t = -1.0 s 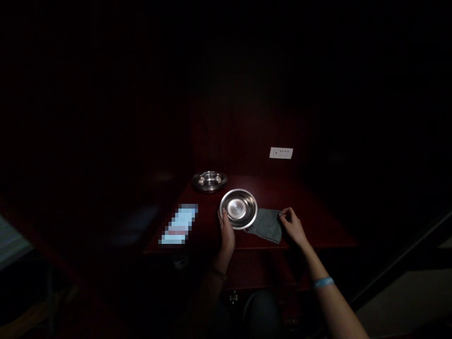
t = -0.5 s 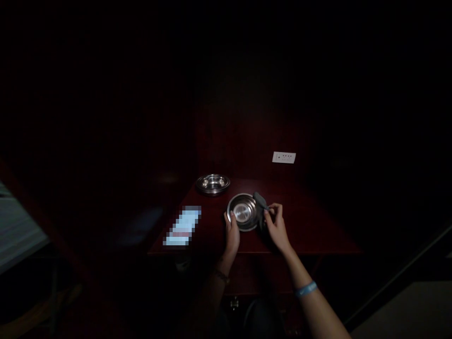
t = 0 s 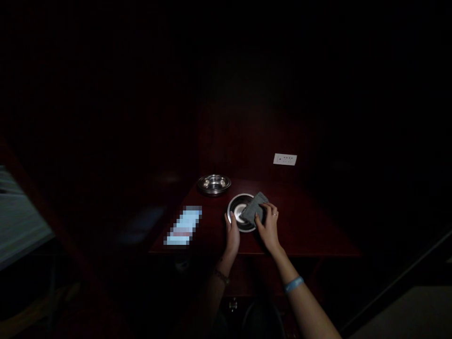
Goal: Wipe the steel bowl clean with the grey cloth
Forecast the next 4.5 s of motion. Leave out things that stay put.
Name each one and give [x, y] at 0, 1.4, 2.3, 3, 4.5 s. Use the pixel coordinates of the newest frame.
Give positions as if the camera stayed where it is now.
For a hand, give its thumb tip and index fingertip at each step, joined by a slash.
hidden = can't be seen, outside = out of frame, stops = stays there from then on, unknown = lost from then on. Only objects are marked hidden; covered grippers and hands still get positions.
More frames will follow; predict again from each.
grey cloth: [255, 209] [262, 218] [261, 220] [260, 224] [260, 224]
left hand: [231, 213]/[227, 210] [249, 213]/[243, 201] [245, 218]/[242, 212] [239, 217]/[240, 215] [243, 219]/[240, 212]
right hand: [259, 215]/[260, 206] [257, 213]/[257, 216] [258, 216]/[256, 217] [257, 218]/[255, 223] [257, 218]/[255, 223]

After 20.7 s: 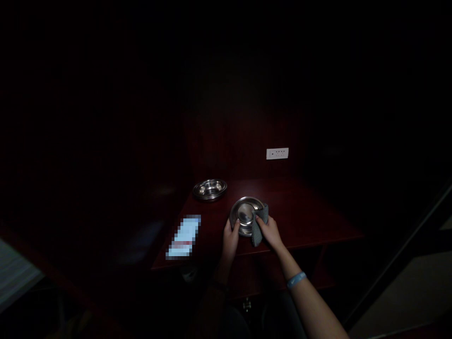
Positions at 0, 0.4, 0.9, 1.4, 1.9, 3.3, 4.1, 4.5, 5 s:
left hand: [240, 219]/[238, 213] [247, 223]/[236, 210] [249, 225]/[240, 212] [238, 221]/[238, 215] [254, 226]/[240, 213] [251, 225]/[239, 214] [240, 220]/[236, 211] [238, 221]/[239, 214] [252, 226]/[237, 211]

